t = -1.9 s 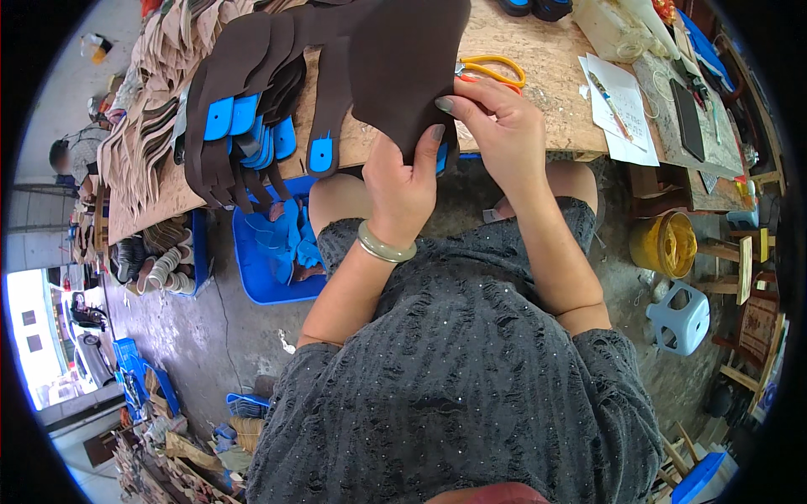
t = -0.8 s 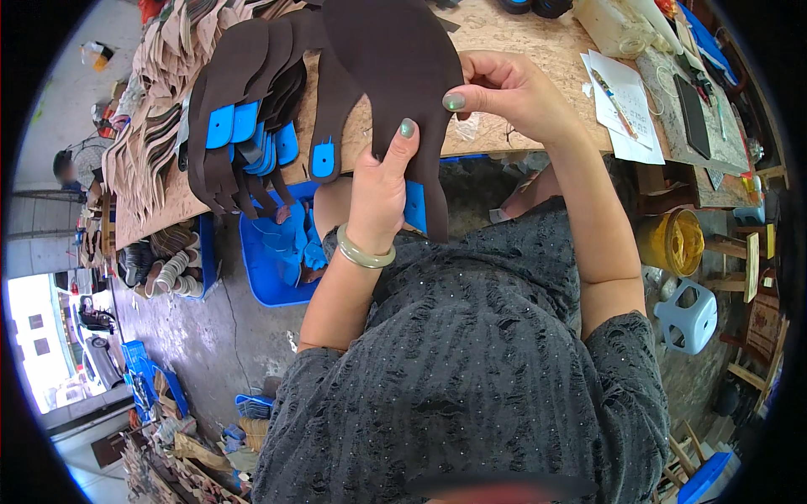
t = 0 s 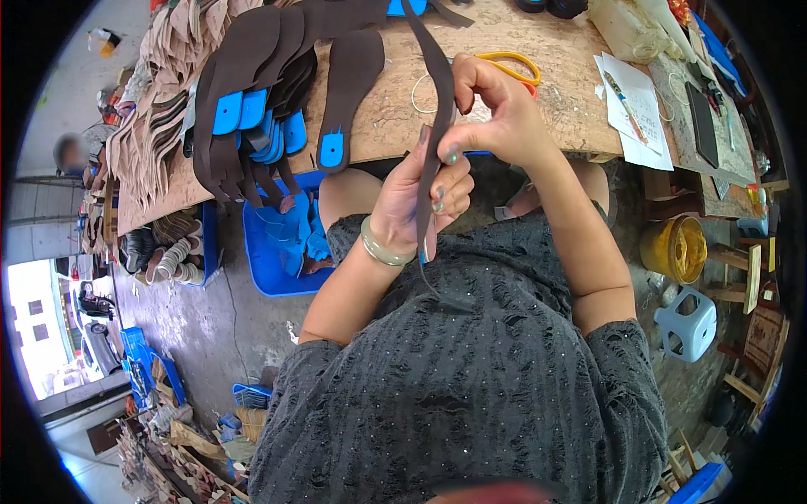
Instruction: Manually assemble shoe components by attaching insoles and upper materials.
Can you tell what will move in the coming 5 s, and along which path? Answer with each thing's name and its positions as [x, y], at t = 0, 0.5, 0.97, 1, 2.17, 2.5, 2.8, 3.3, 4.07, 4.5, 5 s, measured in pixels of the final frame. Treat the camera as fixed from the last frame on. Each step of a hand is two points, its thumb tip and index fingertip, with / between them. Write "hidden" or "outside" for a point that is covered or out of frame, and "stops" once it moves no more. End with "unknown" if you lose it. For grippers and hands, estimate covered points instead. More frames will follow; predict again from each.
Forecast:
brown insole with blue heel pad and edge strip: [441, 113] [409, 86] [369, 107] [365, 107] [341, 115] [333, 104] [343, 107] [310, 126] [331, 118] [362, 95] [348, 106]
left hand: [414, 129]/[448, 157] [424, 116]/[441, 111] [414, 114]/[429, 103] [411, 113]/[424, 101] [393, 124]/[396, 112] [389, 121]/[394, 109] [403, 123]/[407, 109] [375, 132]/[381, 114] [385, 136]/[394, 120] [413, 137]/[402, 108] [406, 139]/[395, 108]
right hand: [438, 130]/[473, 110] [456, 104]/[453, 113] [423, 103]/[420, 102] [426, 102]/[422, 101] [447, 187]/[432, 158] [474, 96]/[453, 63] [464, 146]/[437, 125] [441, 160]/[433, 148] [440, 160]/[436, 155] [442, 149]/[439, 146] [444, 150]/[444, 141]

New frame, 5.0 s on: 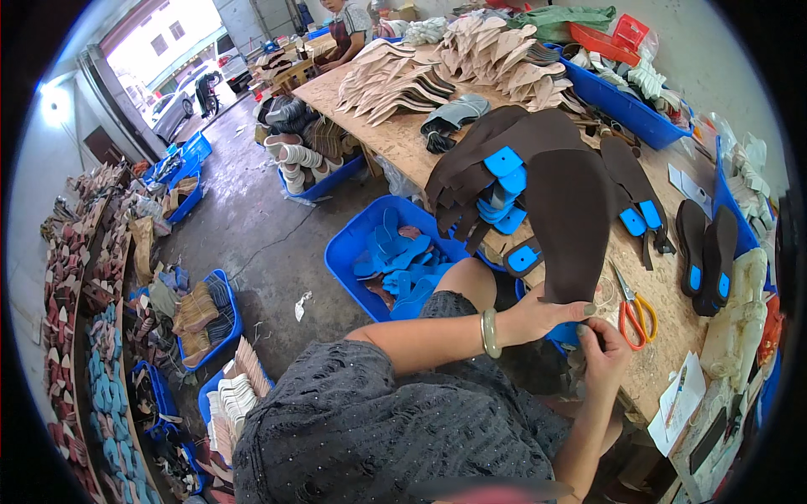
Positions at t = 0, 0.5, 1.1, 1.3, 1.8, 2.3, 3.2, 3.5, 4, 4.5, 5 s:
brown insole with blue heel pad and edge strip: [571, 252] [560, 300] [547, 329] [555, 334] [567, 336] [572, 336] [571, 337] [569, 335] [569, 336] [565, 340] [551, 345]
left hand: [583, 305]/[591, 282] [571, 314]/[594, 290] [589, 344]/[585, 336] [601, 341]/[593, 336] [605, 321]/[602, 324] [606, 307]/[607, 315] [599, 298]/[608, 304] [597, 296]/[603, 302] [595, 302]/[598, 305] [592, 308]/[595, 307] [583, 316]/[585, 316]
right hand: [583, 329]/[586, 323] [593, 310]/[599, 306] [637, 314]/[636, 301] [637, 317]/[639, 307] [629, 308]/[633, 302] [626, 310]/[627, 299] [601, 322]/[601, 312] [600, 321]/[599, 312] [594, 324]/[591, 317] [590, 330]/[588, 319] [547, 363]/[557, 356]

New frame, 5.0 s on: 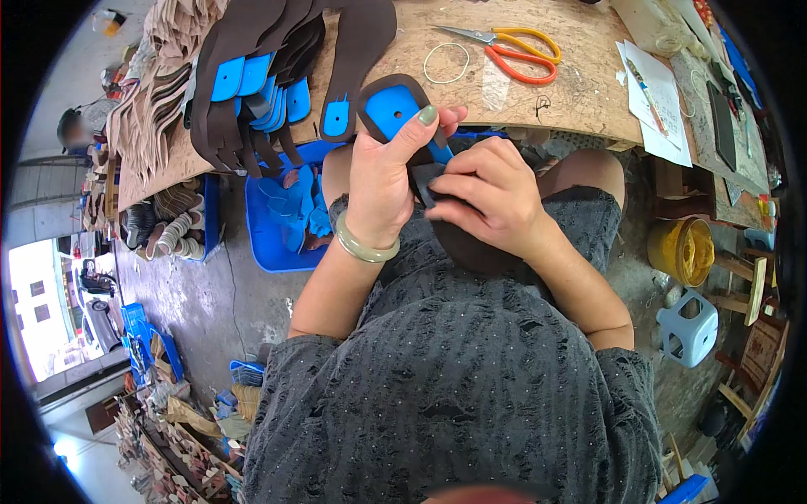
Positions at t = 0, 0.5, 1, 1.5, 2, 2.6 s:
brown insole with blue heel pad and edge strip: [429, 176] [445, 187] [449, 185] [453, 186] [458, 172] [470, 173]
left hand: [428, 112]/[434, 108] [444, 128]/[447, 120] [440, 124]/[446, 113] [444, 122]/[449, 110] [464, 133]/[476, 122] [485, 144]/[490, 134]
right hand: [449, 194]/[449, 179] [452, 151]/[450, 138] [461, 151]/[448, 141] [449, 166]/[444, 160] [493, 120]/[475, 118] [458, 111]/[437, 78]

